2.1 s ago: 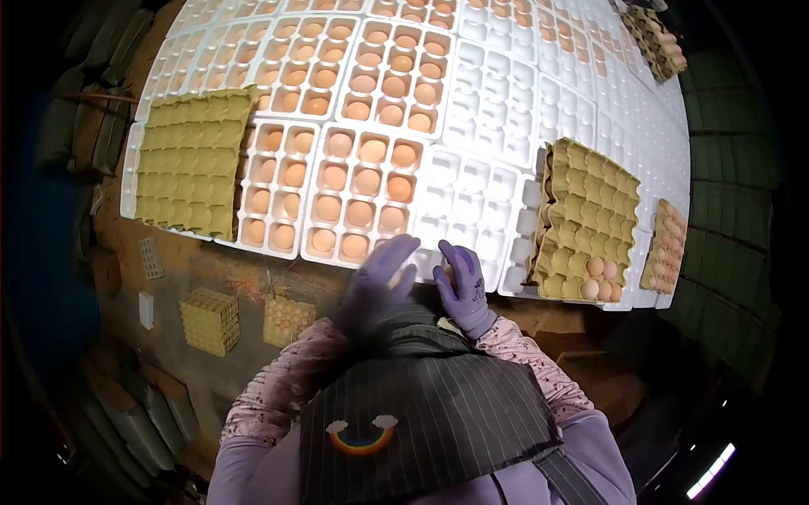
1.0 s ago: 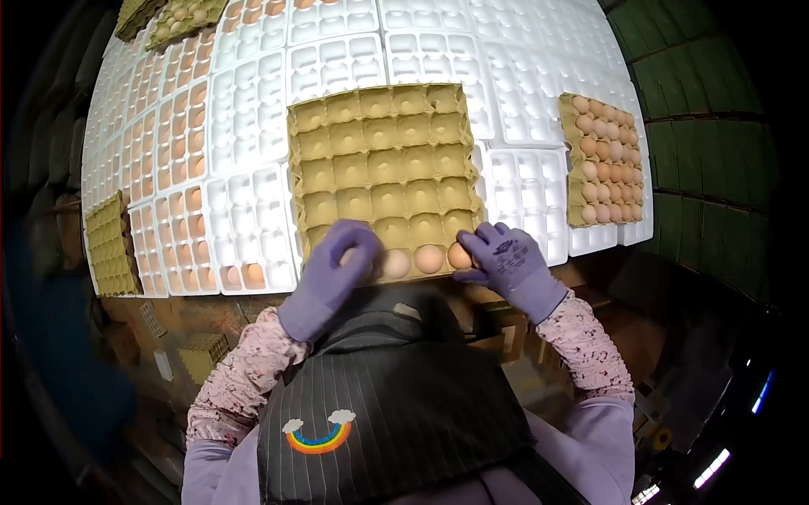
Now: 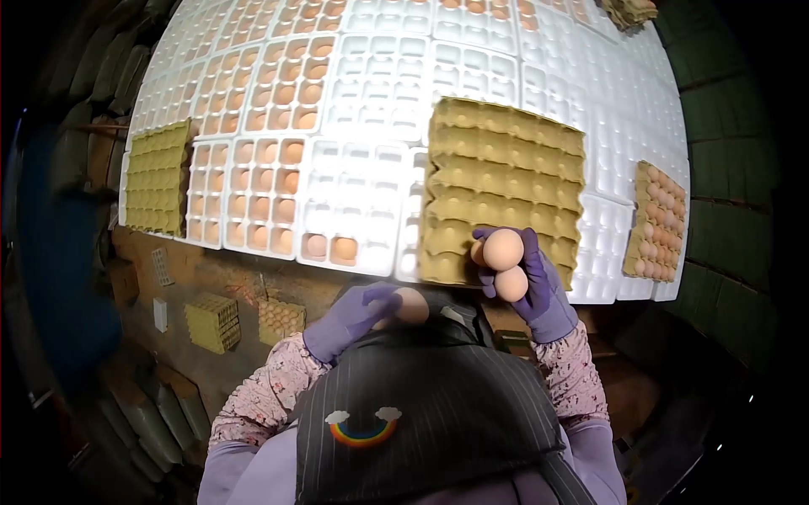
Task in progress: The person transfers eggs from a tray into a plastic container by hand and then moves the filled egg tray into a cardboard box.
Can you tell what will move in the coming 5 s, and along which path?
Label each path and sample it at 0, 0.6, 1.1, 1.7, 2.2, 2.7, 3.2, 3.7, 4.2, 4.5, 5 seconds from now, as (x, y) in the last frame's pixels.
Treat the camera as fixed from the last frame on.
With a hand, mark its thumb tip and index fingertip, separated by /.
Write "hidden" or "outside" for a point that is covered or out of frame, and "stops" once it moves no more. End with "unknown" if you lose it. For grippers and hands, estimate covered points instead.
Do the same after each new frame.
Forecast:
yellow-green cardboard egg tray: (506, 192) (506, 192) (510, 195) (195, 147) (157, 180) (183, 164) stops
handful of brown eggs: (402, 307) (318, 225) (319, 231) (319, 231) (319, 231) hidden hidden hidden hidden hidden hidden
handful of brown eggs: (502, 261) (373, 232) (380, 218) (380, 218) (380, 218) hidden hidden hidden hidden hidden hidden
handful of brown eggs: hidden hidden hidden hidden (443, 145) (443, 145) (440, 150) (431, 184) (365, 211) (289, 207) (316, 161)
handful of brown eggs: hidden hidden hidden hidden (426, 133) (469, 140) (481, 148) (481, 183) (446, 187) (421, 169) (339, 149)
left hand: (391, 294)/(402, 296) (334, 219)/(331, 186) (413, 232)/(399, 185) (168, 217)/(152, 221) (159, 220)/(144, 227) (385, 128)/(390, 106) (453, 146)/(442, 132) (433, 197)/(437, 173) (340, 193)/(377, 196) (276, 194)/(293, 198) (327, 166)/(329, 147)
right hand: (497, 257)/(480, 243) (363, 224)/(358, 206) (553, 198)/(582, 177) (474, 167)/(465, 129) (369, 214)/(374, 178) (472, 133)/(466, 114) (483, 162)/(490, 152) (484, 222)/(486, 208) (445, 206)/(443, 204) (432, 151)/(412, 172) (344, 170)/(340, 156)

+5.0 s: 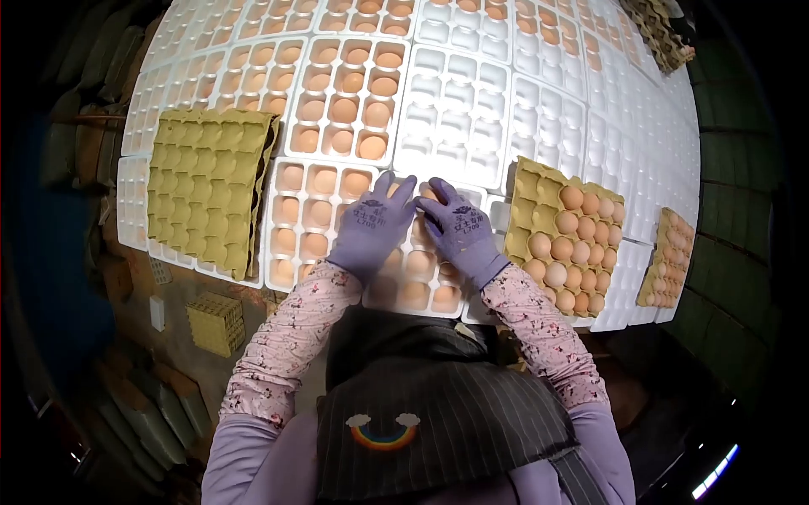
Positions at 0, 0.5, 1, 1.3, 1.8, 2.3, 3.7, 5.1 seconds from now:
handful of brown eggs: hidden (583, 211) (583, 210) (593, 216) (632, 208) (634, 231) (451, 135) hidden
handful of brown eggs: hidden (619, 208) (637, 202) (616, 211) (624, 208) (639, 241) (487, 137) (487, 137)
handful of brown eggs: hidden hidden hidden hidden hidden hidden (559, 244) (642, 266)
left hand: (410, 214)/(410, 190) (440, 150)/(449, 121) (576, 208)/(586, 190) (597, 198)/(584, 188) (630, 218)/(629, 199) (636, 218)/(618, 212) (453, 120)/(460, 100) (600, 266)/(604, 237)
right hand: (427, 219)/(422, 201) (491, 230)/(495, 200) (645, 193)/(631, 185) (591, 239)/(595, 225) (617, 221)/(618, 203) (657, 225)/(629, 223) (554, 255)/(554, 238) (657, 255)/(642, 244)

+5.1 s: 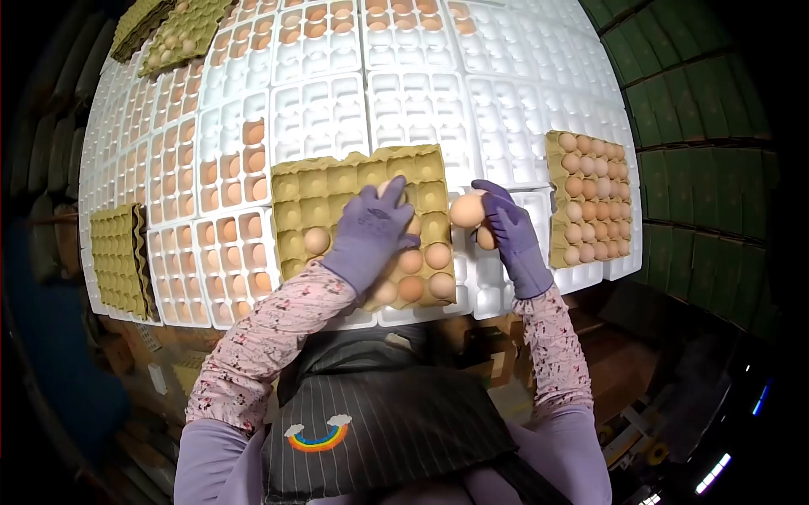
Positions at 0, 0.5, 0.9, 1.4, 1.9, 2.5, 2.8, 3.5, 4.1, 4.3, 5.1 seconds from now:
handful of brown eggs: (397, 202) (241, 217) (191, 130) (213, 86) hidden hidden hidden hidden hidden hidden hidden
handful of brown eggs: (474, 218) (323, 199) (223, 117) (214, 108) hidden hidden hidden hidden hidden hidden hidden
handful of brown eggs: hidden hidden hidden hidden hidden (303, 270) (260, 300) (395, 241) (259, 228) (203, 140) (221, 72)
handful of brown and white eggs: hidden hidden hidden hidden (371, 261) (355, 263) (353, 272) (480, 264) (361, 187) (273, 108) (253, 33)
left hand: (409, 239)/(404, 202) (228, 205)/(251, 200) (207, 138)/(201, 123) (225, 80)/(221, 63) (265, 227)/(272, 206) (310, 276)/(310, 251) (277, 294)/(282, 293) (410, 271)/(406, 240) (230, 210)/(278, 214) (200, 140)/(205, 135) (229, 64)/(226, 48)
right hand: (487, 194)/(471, 189) (324, 172)/(319, 171) (217, 135)/(216, 121) (230, 110)/(216, 82) (382, 267)/(376, 242) (349, 280)/(354, 252) (351, 300)/(343, 282) (522, 247)/(476, 239) (362, 187)/(352, 166) (263, 126)/(274, 105) (257, 27)/(261, 20)

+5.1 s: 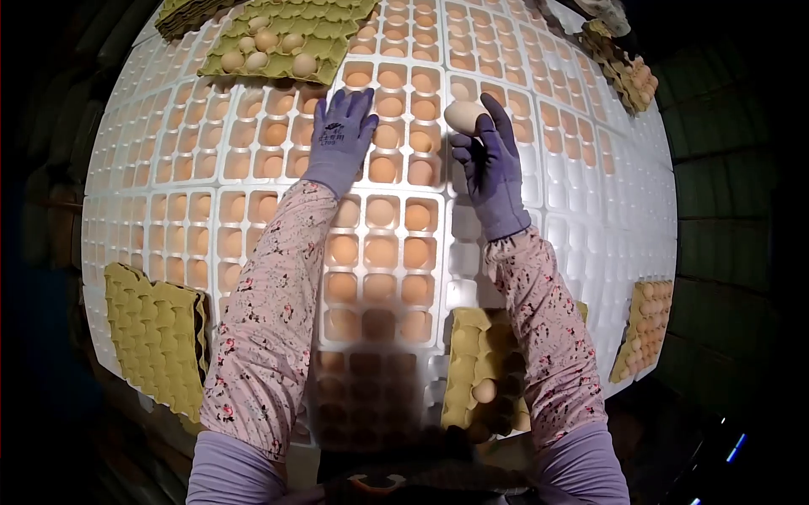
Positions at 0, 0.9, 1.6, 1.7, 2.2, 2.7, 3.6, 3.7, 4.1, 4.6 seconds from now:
handful of brown eggs: hidden (539, 426) (547, 431) (533, 440) (473, 324) (474, 276) (519, 358) (519, 358) hidden hidden
handful of brown eggs: hidden (574, 421) (574, 420) (592, 422) (545, 324) (538, 307) (562, 364) (562, 364) hidden hidden
brown egg: (484, 390) (484, 390) (484, 390) (484, 390) (484, 390) (484, 390) (485, 388) (502, 406) (463, 330) (348, 38)
white egg: hidden (516, 361) (516, 361) (516, 361) (516, 361) (516, 361) (525, 373) (524, 380) (531, 379) (531, 379)
left hand: (372, 121)/(369, 93) (525, 442)/(538, 425) (555, 434)/(538, 415) (530, 439)/(533, 423) (480, 331)/(462, 293) (491, 256)/(495, 221) (482, 397)/(483, 377) (500, 416)/(498, 396) (399, 370)/(368, 339) (386, 349)/(357, 311)
right hand: (484, 119)/(477, 101) (571, 403)/(577, 384) (565, 423)/(572, 402) (597, 409)/(579, 405) (535, 329)/(540, 296) (530, 306)/(536, 270) (539, 417)/(544, 396) (539, 425)/(540, 395) (475, 344)/(453, 310) (338, 50)/(340, 40)

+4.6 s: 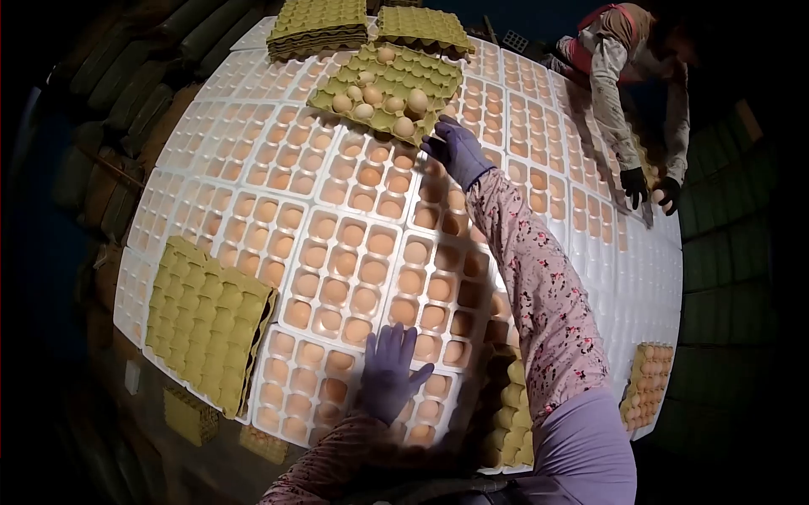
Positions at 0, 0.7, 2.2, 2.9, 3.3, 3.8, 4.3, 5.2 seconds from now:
yellow-green cardboard egg tray: (508, 410) (530, 408) hidden hidden hidden hidden hidden hidden
handful of brown eggs: hidden hidden hidden hidden hidden (658, 366) (657, 351) (654, 394)
handful of brown eggs: hidden hidden hidden hidden hidden hidden (663, 354) (661, 377)
left hand: (430, 368)/(413, 332) (472, 442)/(471, 415) unknown
right hand: (437, 124)/(436, 115) (577, 432)/(575, 421) (385, 386)/(389, 381) outside/(445, 502) (523, 500)/(522, 491) (616, 468)/(610, 464) (662, 358)/(663, 347) (656, 390)/(657, 380)

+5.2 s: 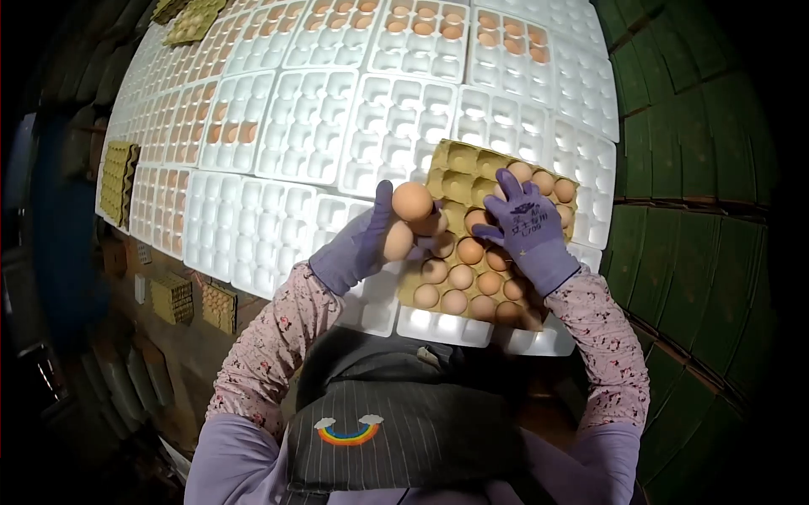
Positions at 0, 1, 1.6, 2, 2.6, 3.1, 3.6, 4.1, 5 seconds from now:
handful of brown eggs: (412, 217) (195, 150) hidden hidden hidden hidden hidden hidden hidden
handful of brown eggs: (490, 208) (231, 149) hidden hidden hidden hidden hidden hidden hidden
handful of brown eggs: hidden hidden hidden (463, 175) (537, 161) (555, 183) (551, 210) (258, 278) (160, 232)
handful of brown eggs: hidden hidden hidden (493, 175) (558, 186) (572, 191) (584, 209) (311, 239) (167, 222)
left hand: (385, 179)/(433, 213) (201, 159)/(197, 143) (194, 180)/(196, 165) (272, 171)/(270, 143) (520, 150)/(522, 145) (541, 187)/(543, 172) (543, 193)/(535, 212) (273, 265)/(303, 269) (185, 233)/(185, 216)
right hand: (476, 234)/(483, 213) (229, 159)/(235, 143) (205, 185)/(201, 163) (282, 261)/(282, 241) (554, 187)/(558, 168) (554, 187)/(574, 196) (562, 225)/(571, 201) (368, 208)/(341, 220) (193, 234)/(187, 218)

